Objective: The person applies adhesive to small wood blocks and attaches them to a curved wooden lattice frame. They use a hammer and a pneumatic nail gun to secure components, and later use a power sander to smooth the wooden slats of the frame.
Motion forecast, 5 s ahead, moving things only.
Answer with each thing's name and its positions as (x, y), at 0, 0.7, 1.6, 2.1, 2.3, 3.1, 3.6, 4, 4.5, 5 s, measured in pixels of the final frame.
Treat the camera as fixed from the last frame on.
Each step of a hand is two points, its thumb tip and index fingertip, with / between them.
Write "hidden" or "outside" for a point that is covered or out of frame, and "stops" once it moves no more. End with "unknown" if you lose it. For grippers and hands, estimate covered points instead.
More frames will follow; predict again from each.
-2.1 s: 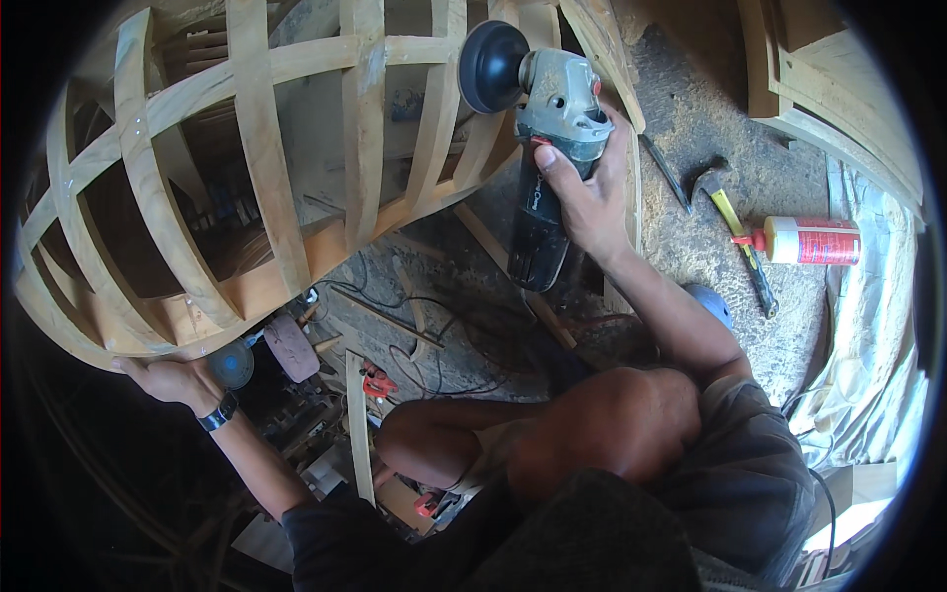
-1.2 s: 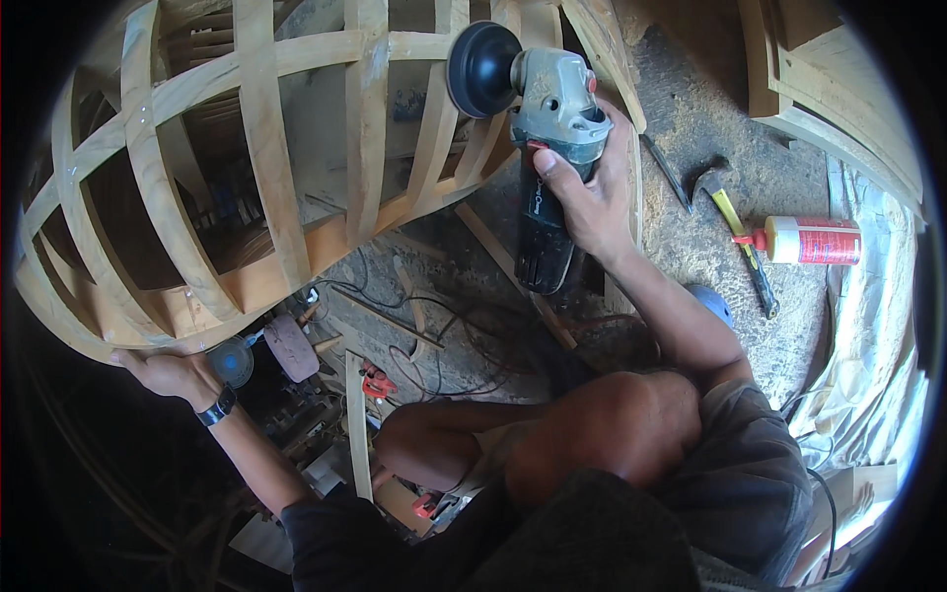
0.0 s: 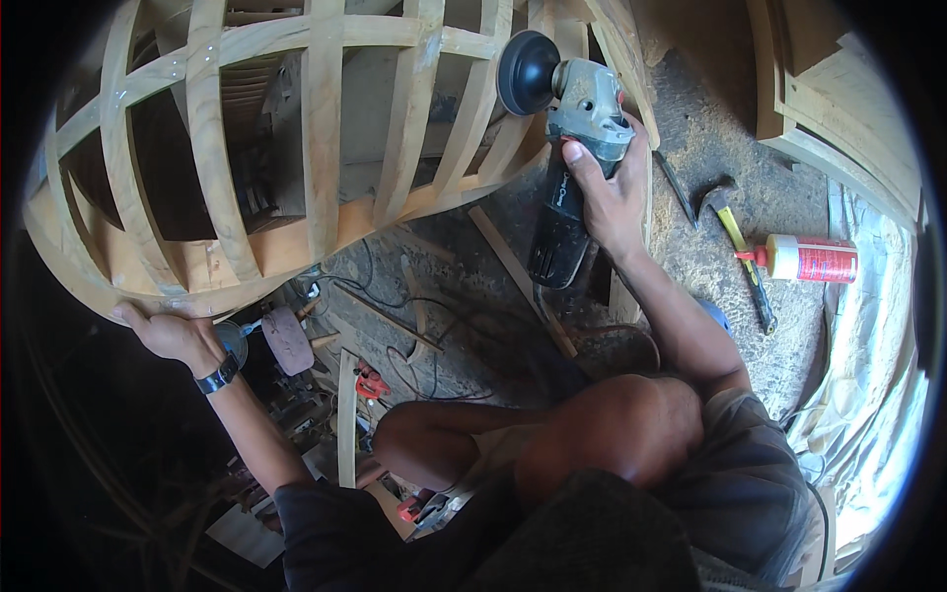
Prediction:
angle grinder with sanding disc: (571, 160) (580, 157) (632, 204) (634, 165) (600, 134) (566, 148) (551, 158) (493, 219) (521, 158) (570, 165)
left hand: (116, 307)/(124, 274) (119, 306)/(128, 272) (134, 281)/(135, 262) (130, 275)/(139, 238) (131, 279)/(145, 235) (128, 292)/(139, 259) (121, 309)/(134, 277) (121, 307)/(133, 276) (121, 308)/(132, 279) (119, 311)/(124, 281)
right hand: (565, 144)/(607, 109) (576, 141)/(617, 114) (601, 223)/(642, 149) (625, 174)/(648, 123) (571, 141)/(611, 74) (552, 128)/(600, 88) (531, 142)/(587, 88) (473, 273)/(533, 177) (503, 173)/(575, 100) (566, 144)/(603, 119)

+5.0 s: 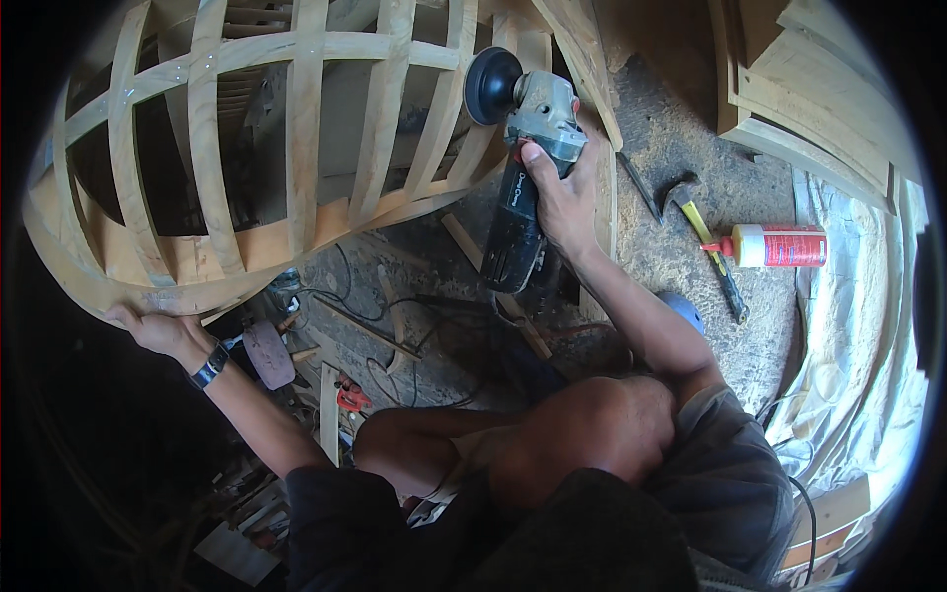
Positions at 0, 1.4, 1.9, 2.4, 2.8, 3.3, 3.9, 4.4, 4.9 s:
angle grinder with sanding disc: (530, 167) (482, 286) (455, 258) (451, 234) (452, 234) (421, 245) (415, 260) stops
left hand: (106, 309)/(111, 282) (496, 377)/(515, 346) (472, 290)/(477, 285) (468, 260)/(468, 263) (478, 268)/(468, 280) (478, 313)/(472, 317) (72, 281)/(72, 275) unknown
right hand: (523, 146)/(561, 123) (412, 328)/(423, 293) (394, 362)/(398, 349) (323, 432)/(323, 428) (309, 417)/(318, 415) (351, 347)/(346, 339) (309, 405)/(314, 395) (232, 404)/(239, 378) (192, 449)/(223, 414)

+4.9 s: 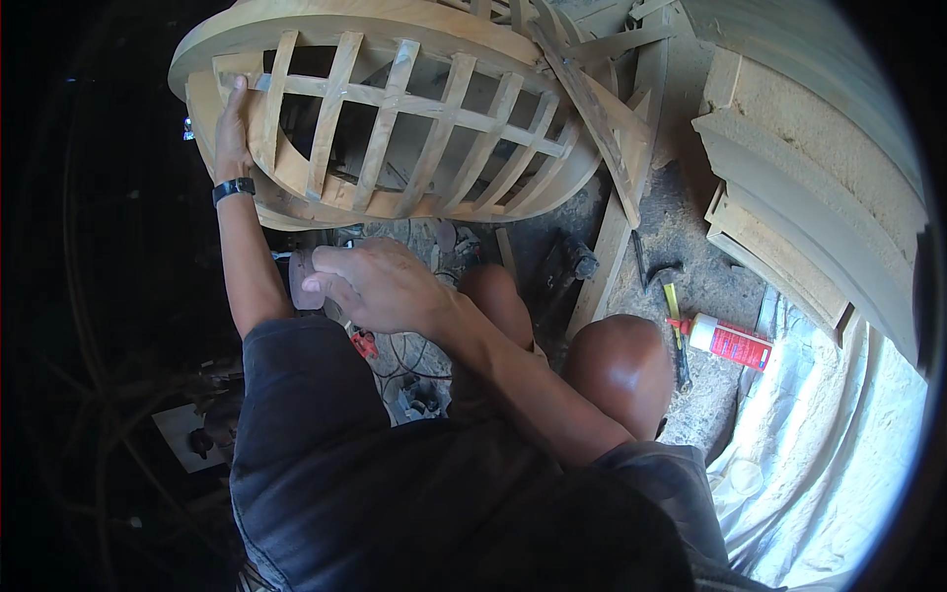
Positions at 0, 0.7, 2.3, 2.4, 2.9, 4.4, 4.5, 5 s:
curved wooden slat: (506, 258) (506, 258) (506, 258) (506, 258) (506, 258) (531, 293) (534, 290) (486, 300)
right hand: (313, 287)/(335, 280) (321, 293)/(340, 290) (402, 303)/(410, 300) (417, 299)/(425, 295) (413, 266)/(425, 259) (433, 297)/(443, 289) (431, 298)/(439, 290) (415, 313)/(429, 311)

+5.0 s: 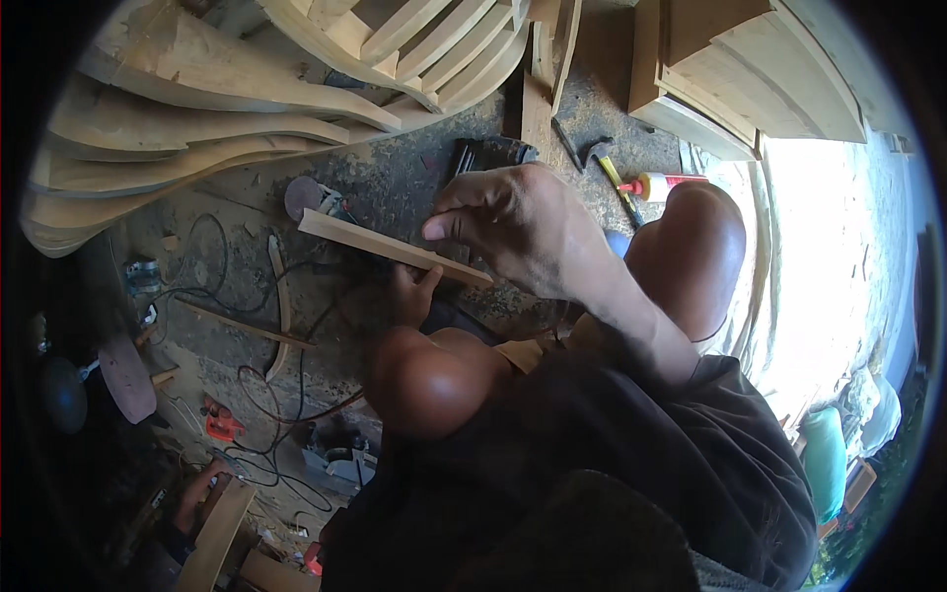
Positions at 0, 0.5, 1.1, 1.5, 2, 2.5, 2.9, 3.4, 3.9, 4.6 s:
curved wooden slat: (400, 250) (481, 109) outside outside (543, 8) outside (542, 6) (538, 4) (515, 5) outside
left hand: (437, 263)/(430, 251) (397, 150)/(385, 129) outside outside outside outside outside outside outside outside
right hand: (431, 227)/(447, 219) (518, 93)/(508, 107) (533, 114)/(525, 114) (531, 123)/(522, 122) (513, 84)/(512, 88) (499, 67)/(516, 55) (492, 68)/(510, 56) (494, 68)/(512, 55) (512, 48)/(521, 37) (507, 55)/(517, 41)

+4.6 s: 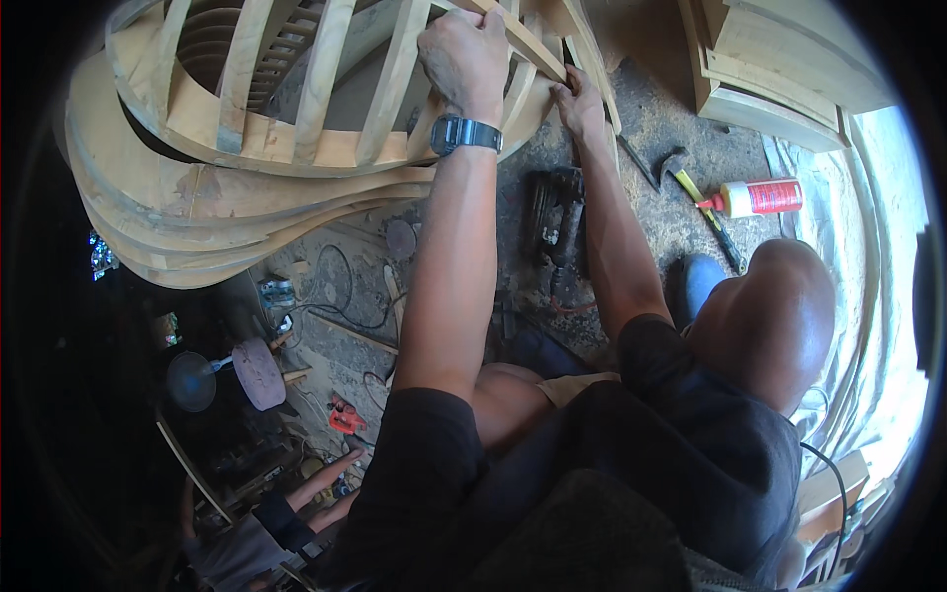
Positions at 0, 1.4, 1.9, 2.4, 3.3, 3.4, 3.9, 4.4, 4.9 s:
curved wooden slat: (482, 9) (501, 30) (432, 32) (421, 57) (418, 61) (421, 61) (424, 63) (423, 65) (420, 58)
left hand: (502, 15)/(485, 31) (537, 69)/(463, 51) (511, 35)/(492, 39) (503, 59)/(483, 47) stops
right hand: (554, 82)/(561, 65) (557, 79)/(560, 63) (543, 88)/(541, 71) (532, 99)/(534, 81) (533, 97)/(532, 82) (534, 98)/(534, 82) (535, 97)/(551, 83) (546, 97)/(541, 97) (548, 94)/(541, 94)

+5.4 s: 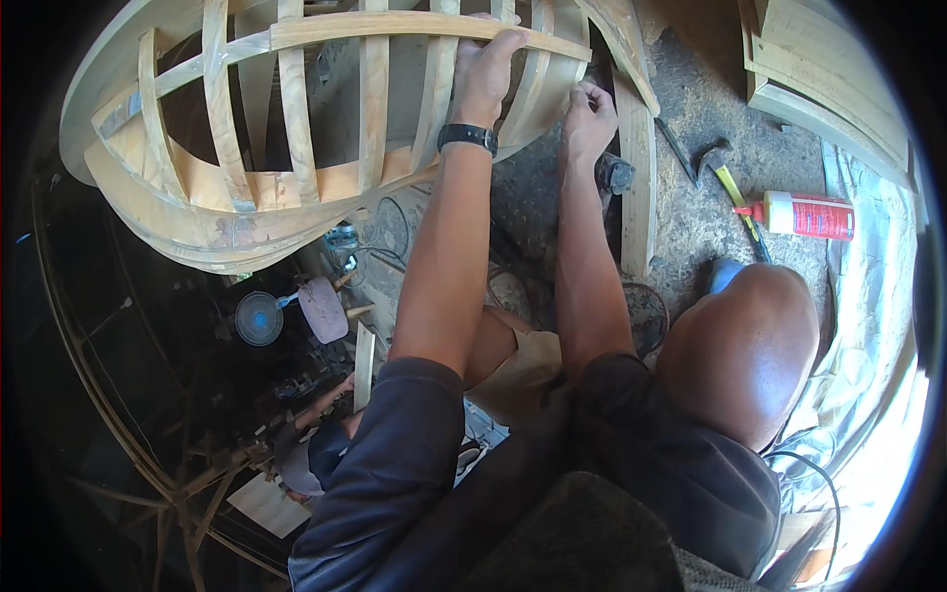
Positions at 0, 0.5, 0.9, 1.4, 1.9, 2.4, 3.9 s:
curved wooden slat: (436, 24) (441, 23) (441, 22) (438, 18) (495, 20) (544, 29) (398, 43)
left hand: (527, 33)/(509, 21) (509, 32)/(513, 25) (508, 30)/(507, 19) (510, 29)/(514, 23) (507, 22)/(512, 20) (520, 22)/(524, 18) (318, 67)/(325, 26)
right hand: (577, 84)/(578, 84) (538, 110)/(528, 103) (546, 113)/(540, 107) (548, 114)/(542, 108) (561, 53)/(573, 27) (557, 48)/(558, 22) (521, 65)/(525, 41)

